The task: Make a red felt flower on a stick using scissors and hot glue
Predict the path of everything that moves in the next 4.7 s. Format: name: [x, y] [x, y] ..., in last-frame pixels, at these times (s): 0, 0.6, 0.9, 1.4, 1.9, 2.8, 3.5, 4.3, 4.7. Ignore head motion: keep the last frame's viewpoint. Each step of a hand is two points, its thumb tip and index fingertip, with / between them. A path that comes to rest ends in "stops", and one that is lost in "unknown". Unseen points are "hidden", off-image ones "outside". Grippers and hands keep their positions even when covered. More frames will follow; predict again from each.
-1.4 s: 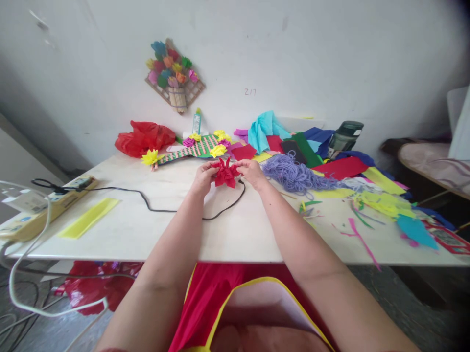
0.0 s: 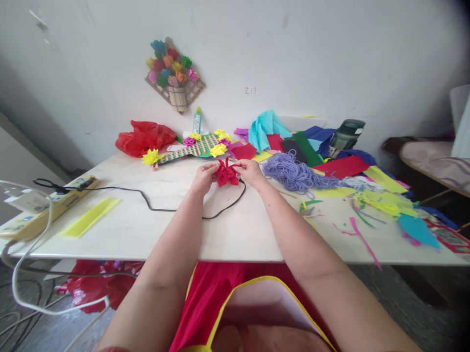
left hand: [222, 165]/[220, 167] [224, 161]/[220, 167] [227, 162]/[223, 168] [230, 164]/[225, 169] [230, 165]/[227, 170] [232, 167]/[229, 171] [232, 169]/[229, 166] [233, 170]/[229, 171] [232, 170]/[229, 171]

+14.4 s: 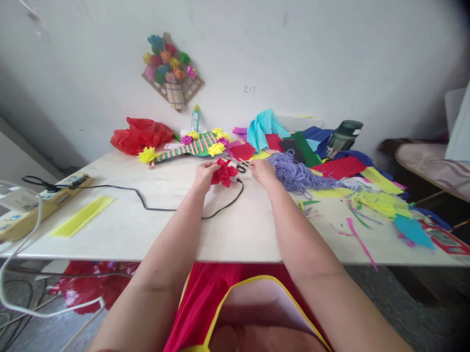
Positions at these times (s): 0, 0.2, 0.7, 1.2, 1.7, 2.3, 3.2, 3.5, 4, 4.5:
thin wooden stick: [250, 164] [243, 158] [238, 163] [238, 164] [239, 164] [237, 165] [238, 165] [240, 165] stops
left hand: [222, 165]/[218, 166] [224, 166]/[221, 168] [227, 169]/[224, 170] [229, 170]/[228, 169] [229, 171]/[229, 170] [225, 165]/[222, 169] [227, 167]/[224, 171] stops
right hand: [250, 167]/[248, 167] [243, 160]/[239, 163] [232, 164]/[231, 167] [232, 165]/[227, 163] [231, 165]/[227, 165] stops

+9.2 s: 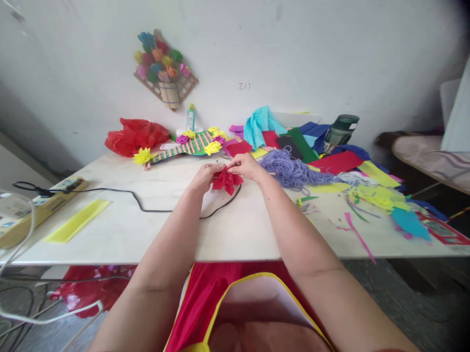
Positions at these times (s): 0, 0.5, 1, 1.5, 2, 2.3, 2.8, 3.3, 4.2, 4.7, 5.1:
red felt flower: [227, 180] [228, 179] [227, 176] [227, 174] [227, 175] [227, 174] [229, 174] [225, 168] stops
left hand: [226, 167]/[225, 170] [226, 167]/[224, 170] [229, 169]/[225, 170] [228, 162]/[223, 167] [226, 159]/[221, 168] [227, 160]/[221, 169] [227, 162]/[222, 169] [221, 152]/[219, 162] [222, 152]/[222, 162] [223, 155]/[222, 163] [223, 158]/[220, 164]
right hand: [228, 171]/[226, 169] [229, 168]/[227, 172] [229, 164]/[226, 168] [231, 163]/[226, 165] [228, 165]/[225, 169] [231, 165]/[226, 167] [234, 164]/[229, 165] [230, 161]/[232, 162] [230, 161]/[228, 162] [233, 161]/[232, 163] [237, 159]/[234, 160]

